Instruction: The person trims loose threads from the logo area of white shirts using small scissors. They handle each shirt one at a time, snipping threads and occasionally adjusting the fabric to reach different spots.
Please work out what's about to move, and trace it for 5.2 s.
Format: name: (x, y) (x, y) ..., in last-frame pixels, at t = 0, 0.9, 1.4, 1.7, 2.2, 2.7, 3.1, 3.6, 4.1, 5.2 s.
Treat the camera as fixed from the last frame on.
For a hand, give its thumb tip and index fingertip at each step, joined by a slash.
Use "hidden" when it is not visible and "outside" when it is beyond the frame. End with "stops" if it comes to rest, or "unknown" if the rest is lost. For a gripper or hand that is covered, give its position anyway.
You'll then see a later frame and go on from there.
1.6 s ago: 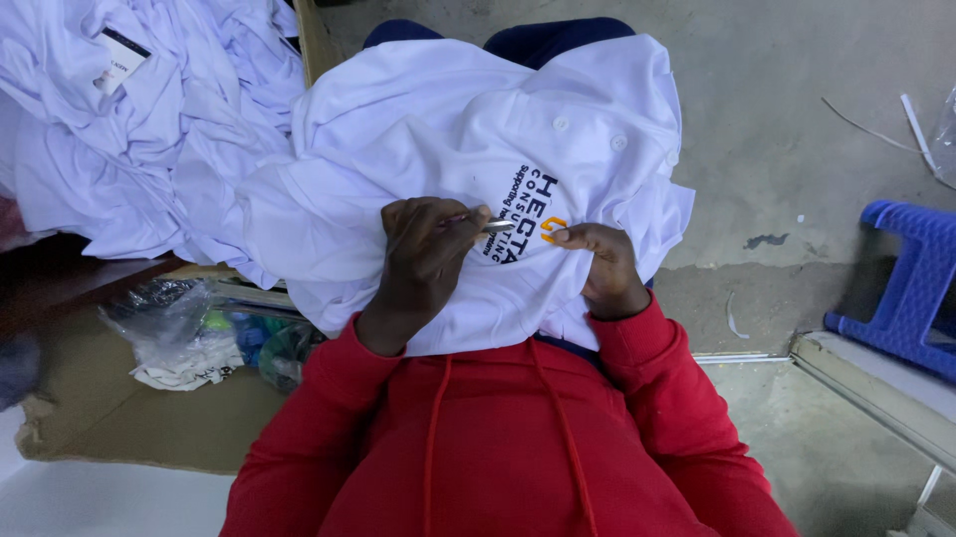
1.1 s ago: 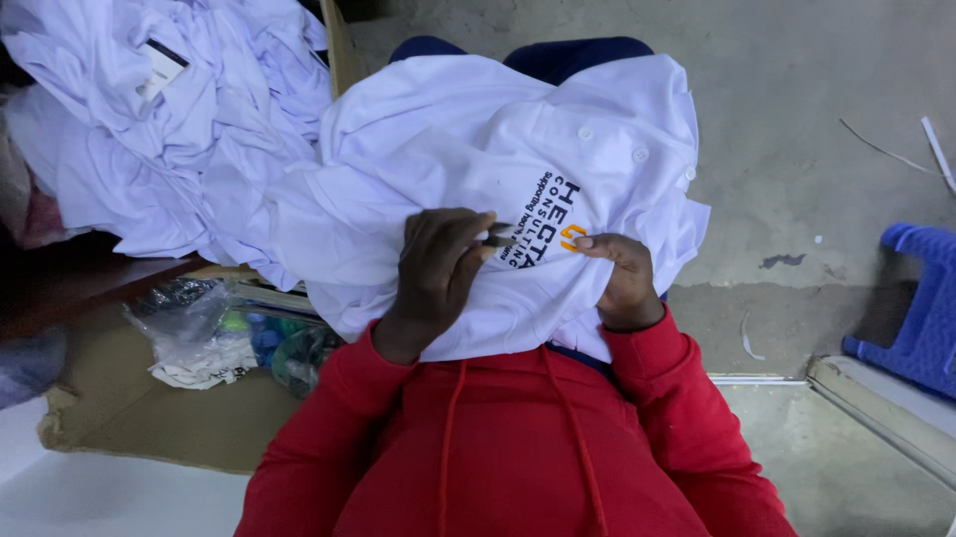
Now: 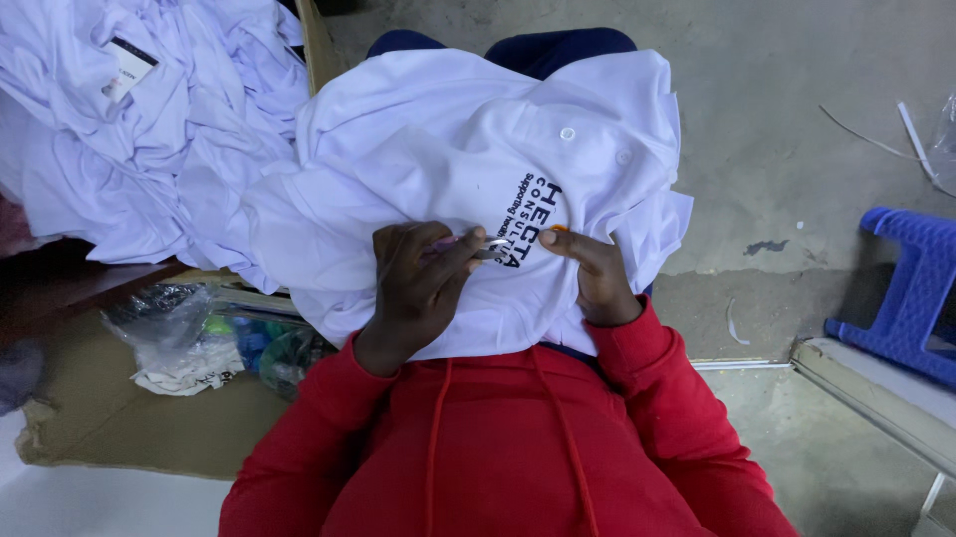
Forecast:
small pink-handled thread snips: (471, 246) (469, 242) (465, 241) (466, 239) (467, 244) (467, 242) (463, 237) (463, 238) (465, 237) (495, 267)
left hand: (477, 270)/(488, 239) (480, 264)/(494, 241) (477, 263)/(497, 248) (481, 258)/(495, 247) (479, 258)/(495, 241) (481, 251)/(500, 237) (465, 259)/(469, 227) (471, 262)/(481, 232) (474, 254)/(487, 238) (505, 298)/(522, 273)
right hand: (564, 260)/(562, 216) (576, 252)/(564, 227) (581, 242)/(564, 231) (582, 238)/(563, 229) (577, 236)/(558, 226) (577, 241)/(557, 227) (584, 246)/(564, 232) (574, 240)/(552, 227) (578, 242)/(554, 233) (596, 229)/(571, 212)

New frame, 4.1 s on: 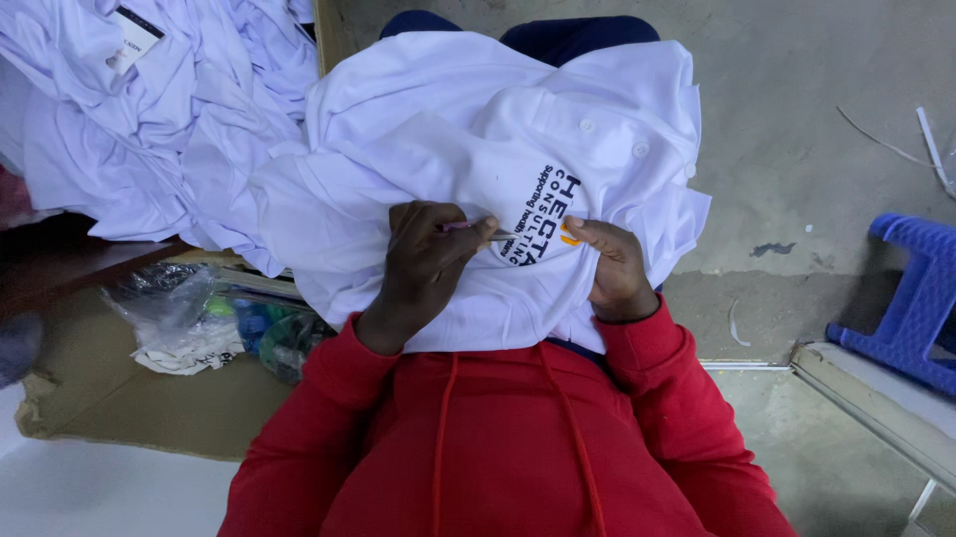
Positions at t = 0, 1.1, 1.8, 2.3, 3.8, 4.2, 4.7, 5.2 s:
small pink-handled thread snips: (475, 228) (505, 260) (485, 236) (488, 235) (477, 251) (480, 242) (482, 238) (537, 319)
left hand: (484, 246)/(498, 230) (514, 292)/(533, 267) (504, 260)/(518, 234) (495, 255)/(507, 231) (490, 271)/(498, 243) (499, 262)/(514, 248) (497, 255)/(512, 242) (533, 335)/(555, 310)
right hand: (587, 236)/(563, 226) (607, 223)/(582, 205) (602, 227)/(578, 212) (605, 233)/(586, 221) (599, 218)/(575, 211) (583, 218)/(551, 211) (593, 225)/(568, 208) (546, 290)/(516, 253)

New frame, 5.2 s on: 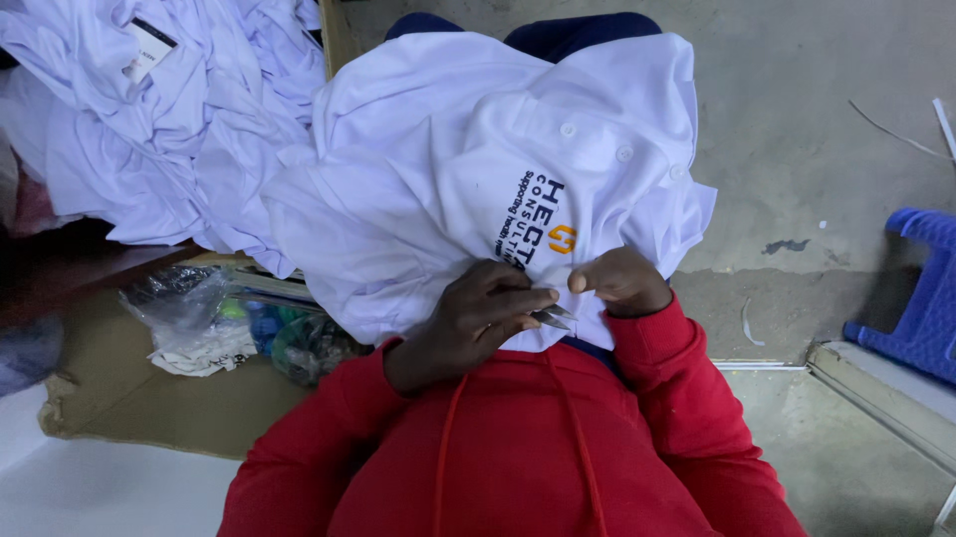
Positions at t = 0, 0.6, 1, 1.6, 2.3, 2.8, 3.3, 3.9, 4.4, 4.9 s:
small pink-handled thread snips: (538, 312) (486, 261) (497, 269) (507, 263) (504, 261) (491, 249) (492, 231) stops
left hand: (535, 328)/(555, 303) (495, 280)/(488, 247) (516, 288)/(506, 255) (517, 278)/(515, 255) (513, 279)/(504, 252) (495, 263)/(508, 238) (493, 249)/(514, 232) stops
right hand: (548, 285)/(517, 249) (559, 249)/(553, 223) (558, 244)/(552, 216) (555, 238)/(550, 207) (551, 232)/(549, 197) (558, 225)/(559, 188) (559, 230)/(567, 187) (555, 232)/(566, 187) (566, 244)/(575, 207) (540, 227)/(553, 178)

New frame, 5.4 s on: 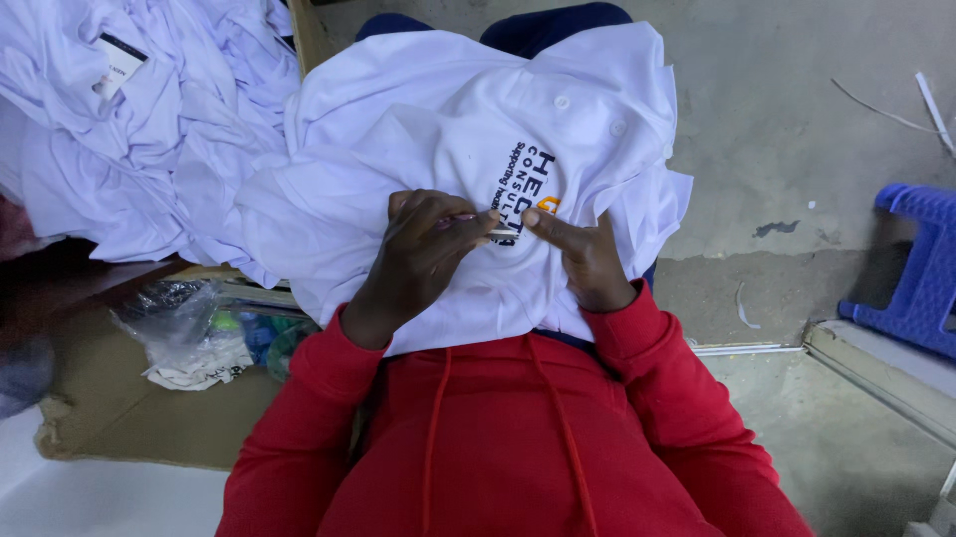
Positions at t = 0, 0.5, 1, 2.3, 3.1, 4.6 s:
small pink-handled thread snips: (481, 225) (492, 213) (533, 333) (377, 211) (414, 219) (295, 86)
white polo shirt with logo: (471, 179) (469, 175) (467, 181) (514, 191) (533, 187) (477, 185)
left hand: (481, 244)/(499, 228) (495, 234)/(503, 197) (568, 407)/(579, 330) (428, 237)/(449, 174) (455, 208)/(477, 206) (308, 74)/(316, 100)
right hand: (520, 221)/(526, 175) (558, 202)/(578, 153) (584, 189)/(545, 175) (560, 155)/(538, 82) (585, 149)/(617, 115) (553, 199)/(505, 190)

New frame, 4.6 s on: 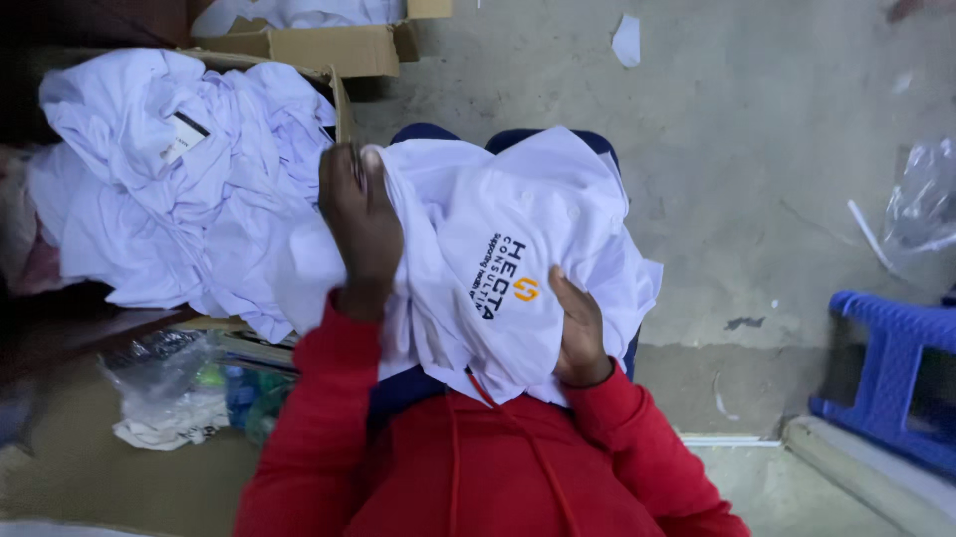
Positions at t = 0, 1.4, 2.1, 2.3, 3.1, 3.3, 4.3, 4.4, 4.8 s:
small pink-handled thread snips: (360, 167) hidden hidden hidden hidden (233, 275) (505, 403) (502, 404) (470, 306)
white polo shirt with logo: (493, 257) (464, 275) (442, 250) (430, 263) (578, 244) stops
white polo shirt with logo: (127, 142) (127, 142) (108, 139) (58, 152) (394, 252) (393, 242) (425, 272) (417, 273) (407, 273)
left hand: (373, 160)/(373, 178) (322, 244)/(338, 238) (76, 161)/(88, 150) outside (320, 266)/(243, 241) (290, 257)/(284, 268) (512, 397)/(526, 392) (508, 399)/(519, 393) (494, 352)/(471, 266)
right hand: (552, 274)/(513, 263) (655, 272)/(694, 223) (484, 342)/(472, 315) (474, 349)/(460, 323) (498, 324)/(495, 296) (502, 298)/(525, 241) (594, 279)/(548, 257) (484, 315)/(486, 288) (518, 304)/(509, 301)

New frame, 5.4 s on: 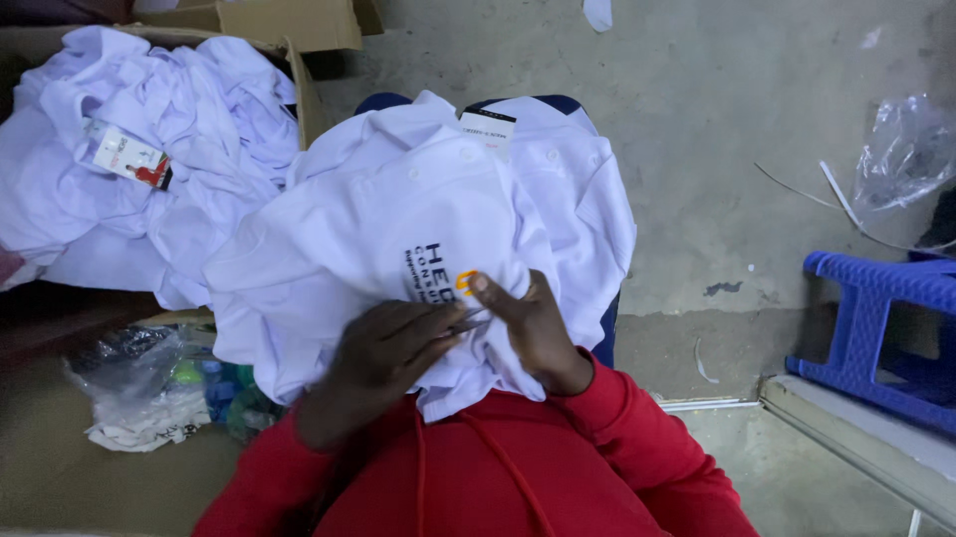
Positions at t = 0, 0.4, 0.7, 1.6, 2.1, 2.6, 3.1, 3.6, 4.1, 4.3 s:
small pink-handled thread snips: (456, 324) (414, 333) (427, 295) (303, 277) (422, 293) (484, 289) (518, 317) (503, 330) (493, 299) (499, 288)
white polo shirt with logo: (575, 209) (575, 209) (575, 209) (575, 209) (522, 196) (576, 226) (544, 211) (547, 224) (555, 215) (553, 208)
white polo shirt with logo: (385, 254) (372, 255) (368, 258) (398, 265) (359, 270) (361, 260) (365, 249) stops
left hand: (456, 347)/(465, 320) (408, 353)/(414, 327) (425, 313)/(433, 295) (328, 294)/(317, 255) (436, 312)/(429, 265) (504, 314)/(506, 259) (536, 339)/(526, 307) (510, 352)/(507, 319) (493, 319)/(502, 290) (503, 306)/(516, 276)
right hand: (463, 279)/(454, 284) (434, 323)/(423, 334) (429, 279)/(427, 283) (401, 328)/(391, 337) (556, 218)/(597, 195) (683, 235)/(660, 256) (559, 262)/(548, 262) (608, 235)/(574, 231) (565, 247)/(569, 226) (558, 256)/(560, 233)

